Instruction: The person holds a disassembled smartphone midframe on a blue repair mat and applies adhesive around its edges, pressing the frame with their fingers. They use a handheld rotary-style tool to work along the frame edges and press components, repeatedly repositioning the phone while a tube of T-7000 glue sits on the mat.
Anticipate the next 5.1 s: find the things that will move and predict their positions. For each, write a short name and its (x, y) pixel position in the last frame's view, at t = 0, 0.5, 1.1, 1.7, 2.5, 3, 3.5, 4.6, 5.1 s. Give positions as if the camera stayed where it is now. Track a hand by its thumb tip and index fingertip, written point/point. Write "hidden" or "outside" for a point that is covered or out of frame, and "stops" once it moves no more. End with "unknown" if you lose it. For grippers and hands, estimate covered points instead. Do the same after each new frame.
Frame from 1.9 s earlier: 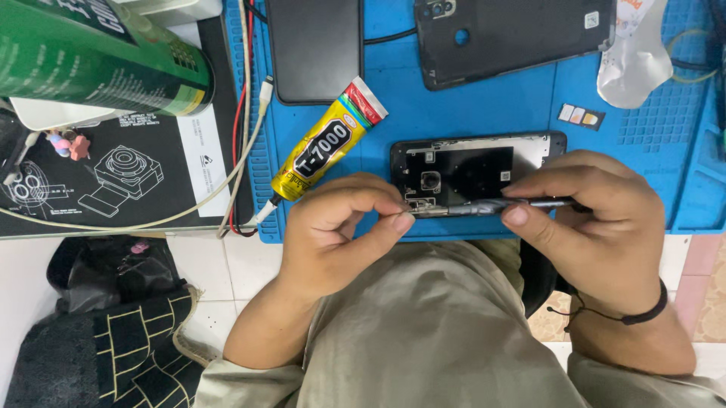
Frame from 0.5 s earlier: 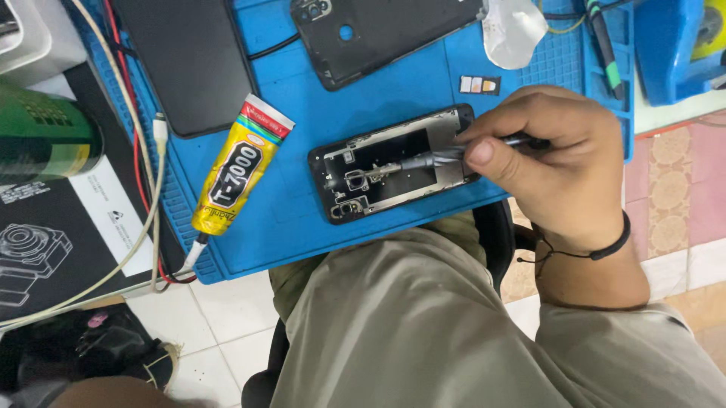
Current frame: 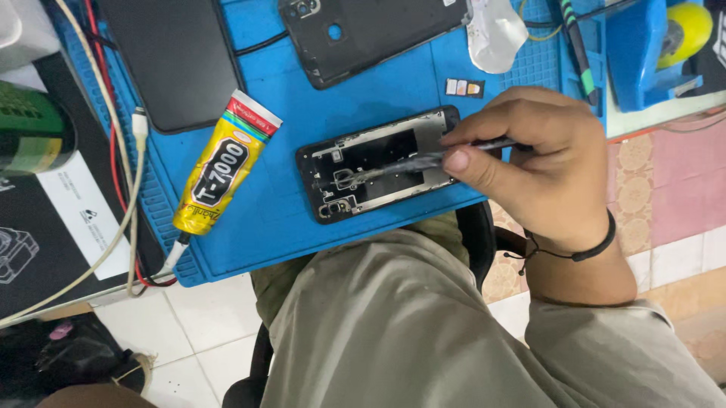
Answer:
tape-wrapped precision screwdriver: (437, 159) (403, 161) (350, 159) (376, 167) (376, 170) (377, 170) (438, 115) (467, 168) (469, 174)
right hand: (448, 161)/(462, 142) (420, 170)/(418, 145) (412, 187)/(376, 168) (411, 179)/(418, 156) (403, 190)/(411, 159) (407, 190)/(415, 155) (456, 137)/(462, 103) (484, 157)/(493, 143) (481, 172)/(494, 146)

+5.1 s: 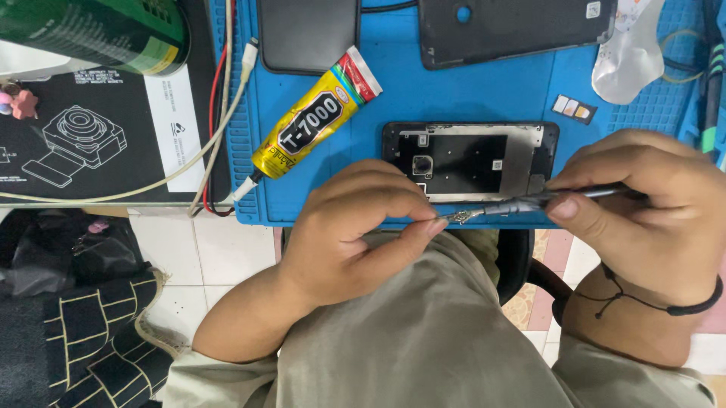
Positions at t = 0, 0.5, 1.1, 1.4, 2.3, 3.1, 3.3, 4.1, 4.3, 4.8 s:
tape-wrapped precision screwdriver: (538, 201) (539, 206) (539, 178) (519, 174) (519, 171) (498, 174) (498, 172) (493, 178) (487, 178) (482, 179)
left hand: (434, 230)/(425, 217) (432, 228)/(422, 214) (399, 177)/(394, 146) (418, 194)/(392, 173) (424, 207)/(409, 130) (422, 205)/(402, 131) (423, 206)/(402, 134) (417, 208)/(408, 150) stops
right hand: (547, 203)/(570, 180) (557, 226)/(575, 186) (557, 201)/(578, 169) (527, 191)/(543, 167) (536, 197)/(556, 170) (512, 210)/(532, 179) (512, 211)/(539, 181) (516, 216)/(543, 182) (497, 220)/(522, 176) (525, 212)/(510, 179)

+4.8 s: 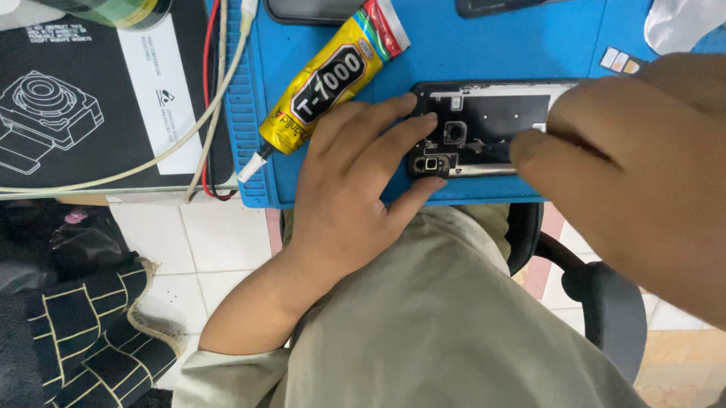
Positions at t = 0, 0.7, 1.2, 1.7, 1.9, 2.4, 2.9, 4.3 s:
tape-wrapped precision screwdriver: (504, 150) (527, 150) (525, 147) (544, 149) (554, 147) (556, 151) (559, 148) (575, 170)
opened black smartphone with exposed midframe: (499, 129) (502, 129) (512, 127) (513, 124) (514, 124) (514, 124) (511, 126) (504, 129)
left hand: (434, 184)/(428, 120) (436, 184)/(427, 125) (441, 181)/(438, 119) (451, 185)/(453, 116) (455, 183)/(458, 115) (457, 184)/(460, 116) (453, 183)/(453, 114) (480, 198)/(473, 182)
right hand: (551, 184)/(534, 148) (545, 173)/(550, 154) (555, 208)/(536, 167) (536, 176)/(589, 180) (559, 190)/(593, 159) (591, 192)/(597, 160) (566, 178)/(593, 154) (580, 163)/(590, 154)

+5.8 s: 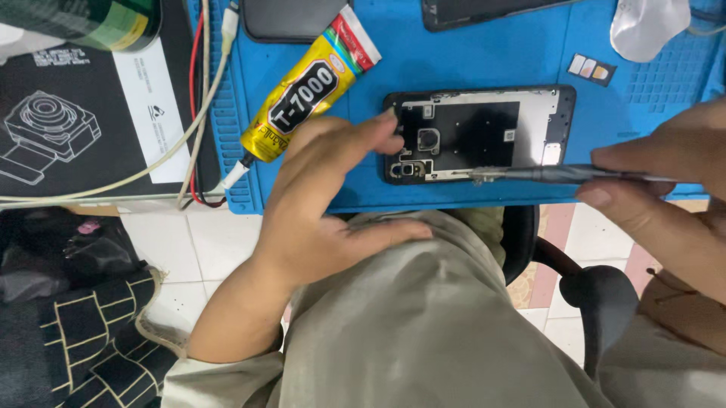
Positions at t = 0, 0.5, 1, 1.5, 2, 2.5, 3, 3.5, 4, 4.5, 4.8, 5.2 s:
tape-wrapped precision screwdriver: (569, 173) (542, 177) (549, 174) (546, 173) (534, 174) (510, 172) (517, 171) (509, 175) (506, 175) (502, 175) (489, 180) (480, 177)
left hand: (427, 232)/(395, 117) (434, 195)/(407, 82) (438, 195)/(414, 88) (439, 193)/(415, 89) (438, 191)/(416, 87) (438, 182)/(414, 86) (444, 174)/(417, 88) (441, 176)/(416, 92) (412, 188)/(419, 101) (416, 185)/(417, 100) (414, 184)/(415, 98) (410, 181)/(410, 101)
right hand: (581, 213)/(593, 167) (562, 200)/(562, 169) (561, 197)/(571, 162) (567, 193)/(577, 161) (555, 196)/(556, 171) (541, 218)/(550, 181) (538, 210)/(557, 182) (535, 216)/(557, 195) (523, 216)/(544, 185) (522, 208)/(539, 182) (511, 217)/(536, 184) (499, 214)/(533, 200)

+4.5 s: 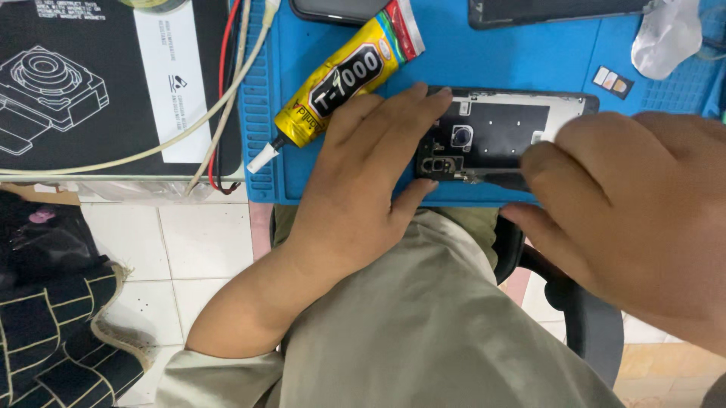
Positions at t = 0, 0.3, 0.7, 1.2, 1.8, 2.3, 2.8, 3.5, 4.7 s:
tape-wrapped precision screwdriver: (513, 179) (501, 184) (490, 180) (570, 164) (566, 178) (547, 180) (544, 178) (540, 185) (543, 184)
left hand: (425, 186)/(441, 99) (424, 184)/(439, 96) (419, 182)/(433, 99) (451, 198)/(459, 151) (469, 201)/(476, 173) (449, 193)/(451, 167) (454, 198)/(459, 175) (441, 195)/(440, 178) (444, 195)/(442, 179)
right hand: (530, 212)/(550, 187) (520, 221)/(548, 189) (507, 218)/(542, 205) (565, 182)/(583, 150) (561, 179)/(581, 165) (551, 182)/(567, 172) (542, 179)/(559, 169) (542, 188)/(559, 173) (537, 188)/(563, 177)

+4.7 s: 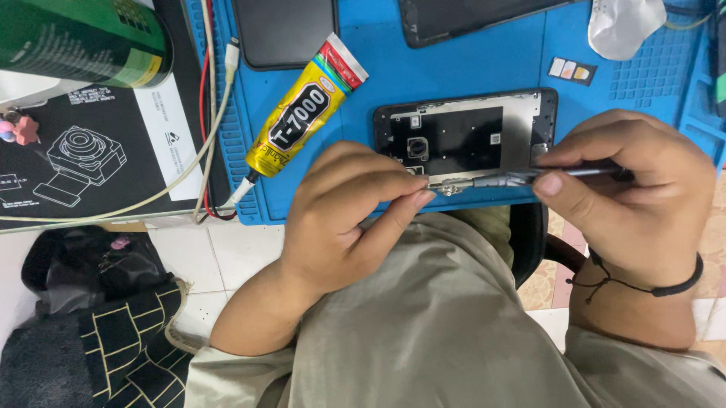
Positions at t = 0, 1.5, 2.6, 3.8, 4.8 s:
tape-wrapped precision screwdriver: (528, 177) (557, 171) (490, 168) (484, 167) hidden
opened black smartphone with exposed midframe: (465, 138) (465, 138) (470, 133) (481, 127) (461, 134)
left hand: (425, 198)/(418, 184) (435, 214)/(390, 112) (422, 185)/(365, 100) (417, 184)/(371, 106) outside/(234, 403)
right hand: (531, 179)/(558, 165) (557, 190)/(576, 156) (515, 189)/(508, 168) (498, 192)/(518, 168) (471, 204)/(478, 184)

